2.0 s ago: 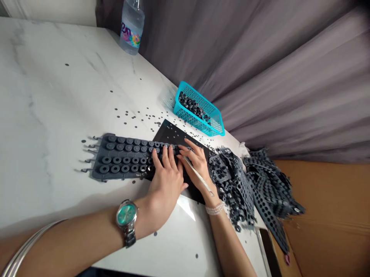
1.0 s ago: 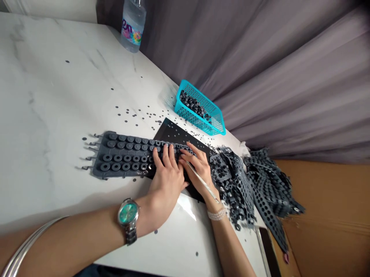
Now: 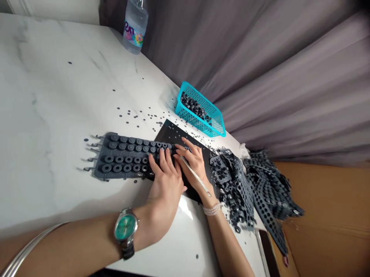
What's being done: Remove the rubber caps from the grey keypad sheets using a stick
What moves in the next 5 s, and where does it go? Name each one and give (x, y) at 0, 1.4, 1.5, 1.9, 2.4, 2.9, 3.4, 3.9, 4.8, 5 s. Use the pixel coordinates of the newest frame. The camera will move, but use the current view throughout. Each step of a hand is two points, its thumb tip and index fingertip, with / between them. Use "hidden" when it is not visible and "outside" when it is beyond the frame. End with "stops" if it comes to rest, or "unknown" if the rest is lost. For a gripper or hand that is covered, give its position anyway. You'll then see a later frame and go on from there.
white stick: (195, 174) (194, 183) (202, 173) (193, 178) (190, 175) (194, 174) (202, 166) (197, 181) (211, 172) (201, 176)
grey rubber keypad sheet: (154, 158) (154, 158) (155, 158) (156, 157) (157, 158) (156, 158) (156, 158) (156, 158) (170, 155) (169, 155)
left hand: (180, 181)/(176, 156) (180, 182)/(175, 156) (180, 182)/(176, 156) (178, 181)/(174, 159) (179, 181)/(174, 158) (179, 181)/(173, 158) (180, 182)/(176, 156) (171, 181)/(170, 162) (184, 184)/(183, 155) (179, 181)/(174, 156)
right hand: (178, 156)/(174, 154) (185, 156)/(180, 155) (190, 153)/(187, 152) (175, 156)/(170, 153) (174, 152)/(170, 150) (174, 155)/(170, 152) (186, 146)/(183, 145) (175, 161)/(172, 160) (190, 151)/(187, 149) (181, 157)/(177, 155)

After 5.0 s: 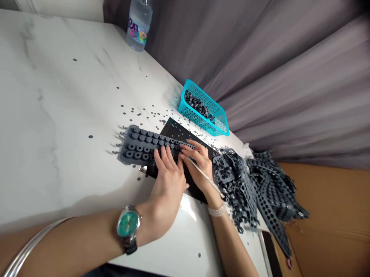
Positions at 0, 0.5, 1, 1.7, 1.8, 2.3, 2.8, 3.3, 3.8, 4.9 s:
white stick: (205, 175) (201, 176) (213, 169) (193, 177) (194, 176) (194, 168) (188, 167) (198, 173) (191, 174) (187, 164)
right hand: (184, 155)/(180, 154) (181, 156)/(178, 153) (194, 148)/(192, 146) (178, 153)/(174, 151) (184, 150)/(180, 148) (174, 149)/(171, 147) (173, 144)/(169, 143) (174, 155)/(169, 152) (173, 151)/(168, 151) (168, 143)/(163, 142)

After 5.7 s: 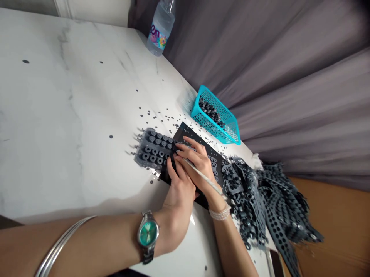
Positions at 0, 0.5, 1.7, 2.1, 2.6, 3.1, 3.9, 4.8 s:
white stick: (204, 177) (204, 181) (199, 182) (204, 174) (199, 173) (201, 168) (197, 169) (200, 166)
right hand: (182, 158)/(175, 155) (183, 157)/(176, 156) (187, 153)/(180, 152) (180, 154)/(176, 151) (176, 154)/(170, 152) (188, 144)/(182, 142) (176, 149)/(171, 147) (176, 146)/(172, 145)

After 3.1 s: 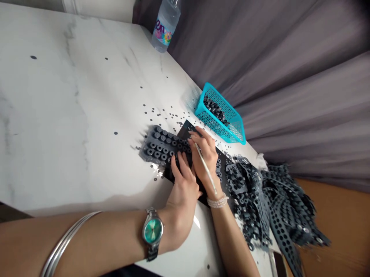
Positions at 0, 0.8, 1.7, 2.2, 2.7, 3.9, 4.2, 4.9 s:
white stick: (206, 167) (202, 168) (205, 165) (198, 165) (205, 154) (195, 174) (208, 158) (193, 163)
right hand: (192, 142)/(186, 140) (181, 147)/(175, 145) (180, 144)/(176, 143) (174, 144)/(170, 142) (189, 134)/(185, 133) (175, 150)/(168, 150) (191, 135)/(189, 134) (168, 143)/(164, 141)

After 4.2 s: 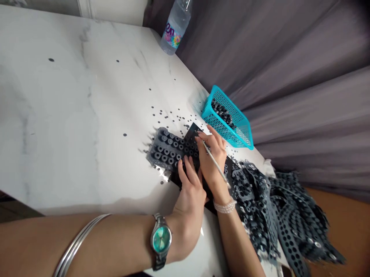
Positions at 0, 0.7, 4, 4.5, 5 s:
white stick: (215, 162) (201, 168) (194, 166) (204, 153) (197, 172)
left hand: (201, 191)/(197, 167) (201, 185)/(200, 167) (204, 182)/(205, 165) (202, 186)/(202, 166) (199, 185)/(200, 170)
right hand: (199, 138)/(196, 137) (175, 145)/(171, 143) (169, 143)/(166, 142) (182, 130)/(179, 128) (170, 151)/(166, 149)

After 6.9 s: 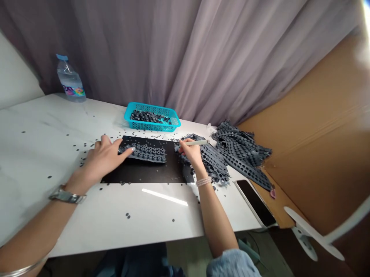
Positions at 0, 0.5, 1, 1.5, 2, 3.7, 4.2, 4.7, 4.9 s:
white stick: (195, 143) (182, 147) (192, 145) (194, 145) (197, 145) (265, 157) (234, 170) (284, 135) (264, 128)
grey rubber keypad sheet: (127, 153) (127, 153) (126, 152) (137, 140) (130, 127) (73, 122) stops
grey rubber keypad sheet: (246, 168) (246, 168) (246, 168) (246, 168) (246, 168) (246, 168) (246, 168) (256, 137) (217, 132)
right hand: (180, 141)/(182, 145) (162, 146)/(166, 150) (175, 139)/(177, 143) (178, 138)/(180, 142) (183, 135)/(183, 141) (255, 142)/(250, 145) (236, 163)/(239, 162) (273, 129)/(283, 133) (237, 121)/(249, 123)

